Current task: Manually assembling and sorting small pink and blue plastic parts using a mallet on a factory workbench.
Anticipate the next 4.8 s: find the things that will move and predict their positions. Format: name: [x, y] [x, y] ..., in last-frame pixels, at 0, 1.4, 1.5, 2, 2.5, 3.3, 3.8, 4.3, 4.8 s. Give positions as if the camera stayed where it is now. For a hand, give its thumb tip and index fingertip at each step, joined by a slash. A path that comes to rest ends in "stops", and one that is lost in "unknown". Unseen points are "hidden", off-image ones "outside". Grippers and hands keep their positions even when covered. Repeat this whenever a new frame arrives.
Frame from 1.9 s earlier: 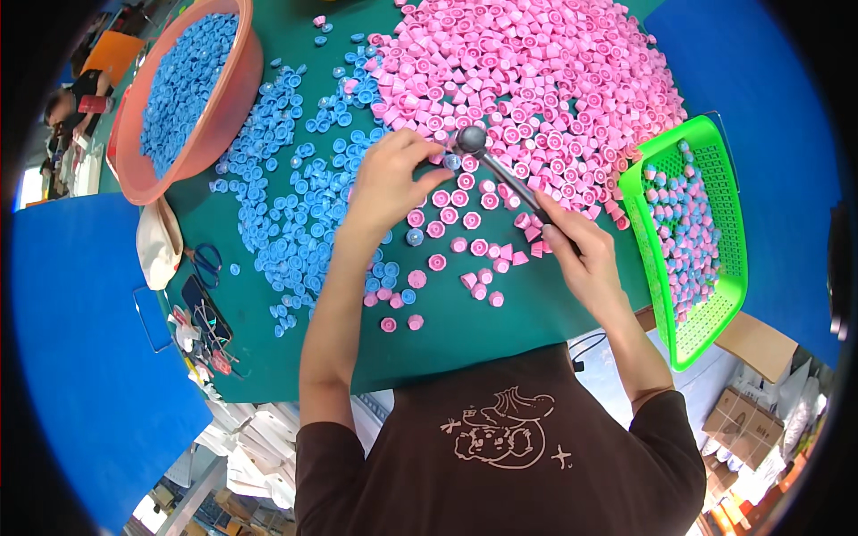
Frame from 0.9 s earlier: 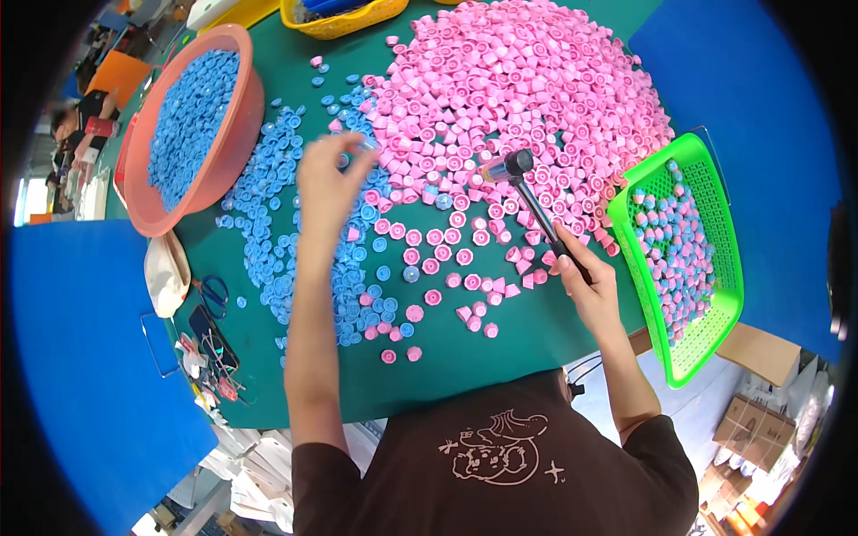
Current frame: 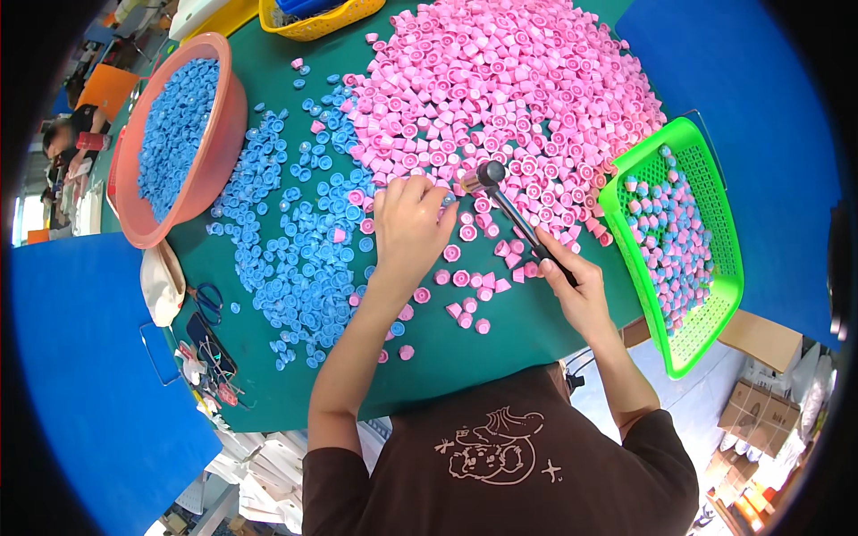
small black-handled mallet: [513, 214] [519, 202] [513, 207] [478, 232] [412, 238] [480, 220] stops
blue plastic cap: hidden [308, 145] [290, 154] [369, 226] stops
left hand: [451, 206]/[445, 194] [315, 146]/[303, 142] [318, 152]/[305, 148] [376, 232]/[371, 218] [327, 236]/[316, 223] [298, 206]/[288, 207] [301, 209]/[295, 201] [290, 196]/[280, 200] [285, 217]/[278, 210]
right hand: [542, 263]/[540, 228] [546, 255]/[543, 219] [543, 260]/[540, 226] [514, 275]/[506, 241] [466, 273]/[442, 240] [513, 264]/[506, 227] [513, 266]/[506, 229] stops

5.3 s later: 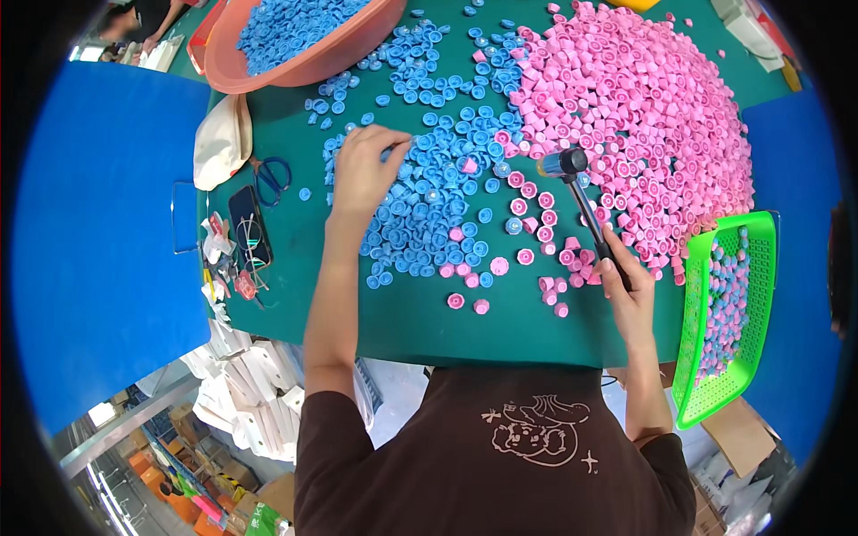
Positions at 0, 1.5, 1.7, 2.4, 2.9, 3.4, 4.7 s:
small black-handled mallet: [586, 209] [552, 214] [559, 208] [601, 231] [571, 242] [571, 236] [604, 264]
blue plastic cap: hidden hidden [457, 202] [512, 206] [514, 207] [518, 206] hidden
left hand: [400, 147]/[399, 138] [444, 168]/[443, 152] [448, 207]/[445, 194] [505, 217]/[510, 194] [507, 218]/[512, 195] [511, 219]/[508, 198] [539, 249]/[556, 224]
right hand: [602, 262]/[604, 231] [588, 267]/[583, 230] [590, 262]/[587, 224] [614, 282]/[618, 249] [594, 289]/[596, 256] [595, 287]/[598, 252] [616, 310]/[621, 279]

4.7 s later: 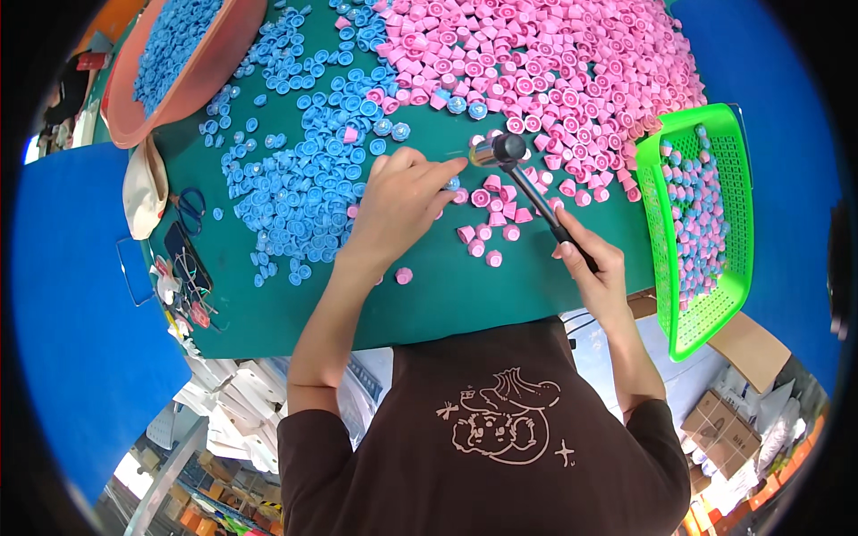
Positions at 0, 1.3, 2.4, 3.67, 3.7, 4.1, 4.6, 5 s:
small black-handled mallet: [534, 196] [534, 187] [517, 224] [546, 199] [546, 202] [558, 208] [550, 223] [526, 228]
blue plastic cap: hidden hidden hidden hidden hidden [406, 177] [477, 193] [478, 192]
left hand: [453, 198]/[462, 166] [271, 211]/[261, 203] [432, 218]/[419, 204] [271, 137]/[263, 129] [269, 139]/[260, 130] [398, 187]/[392, 160] [476, 205]/[474, 189] [446, 201]/[443, 178]
right hand: [560, 245]/[559, 208] [561, 242]/[559, 205] [547, 270]/[544, 233] [573, 255]/[573, 215] [571, 257]/[571, 217] [575, 263]/[576, 227] [572, 272]/[571, 239] [565, 275]/[560, 241]

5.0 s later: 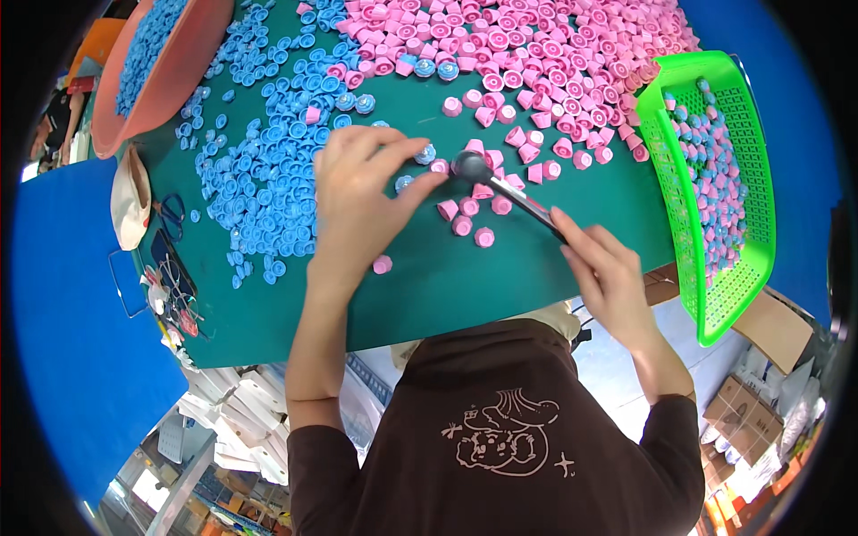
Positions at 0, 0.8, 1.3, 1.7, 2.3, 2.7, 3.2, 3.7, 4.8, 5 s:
small black-handled mallet: [520, 200] [594, 195] [601, 203] stops
handful of pink-and-blue assembled parts: hidden hidden [297, 146] [284, 129] [266, 103] [278, 103] [294, 103] [327, 92] [770, 198] hidden
left hand: [425, 176]/[417, 149] [413, 205]/[407, 177] [296, 127]/[309, 120] [368, 121]/[364, 91] [245, 62]/[284, 54] [386, 132]/[373, 119] [285, 70]/[318, 62] [313, 58]/[340, 43] [752, 120]/[766, 151] [746, 157]/[735, 132]
right hand: [572, 252]/[562, 211] [587, 220]/[591, 195] [442, 167]/[425, 141] [398, 191]/[393, 170] [415, 84]/[427, 60] [401, 89]/[406, 62] [414, 94]/[419, 67] [419, 55]/[425, 52] [784, 193]/[773, 176] [773, 203]/[775, 189]

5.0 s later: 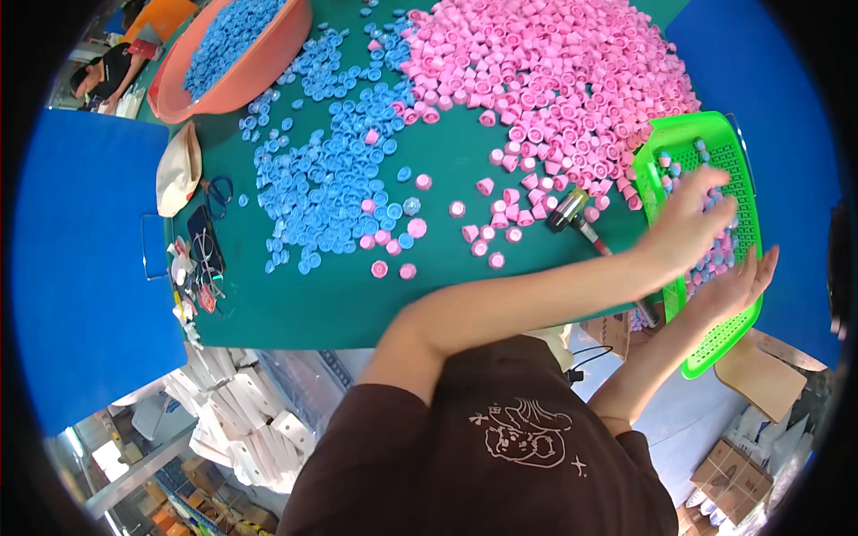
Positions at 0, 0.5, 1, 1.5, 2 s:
left hand: [717, 194]/[712, 177] [348, 252]/[344, 244] [417, 280]/[416, 266] [494, 175]/[486, 127] [475, 160]/[477, 115]
right hand: [752, 240]/[756, 228] [410, 216]/[403, 200] [660, 210]/[668, 188] [499, 128]/[506, 89] [480, 176]/[492, 117]

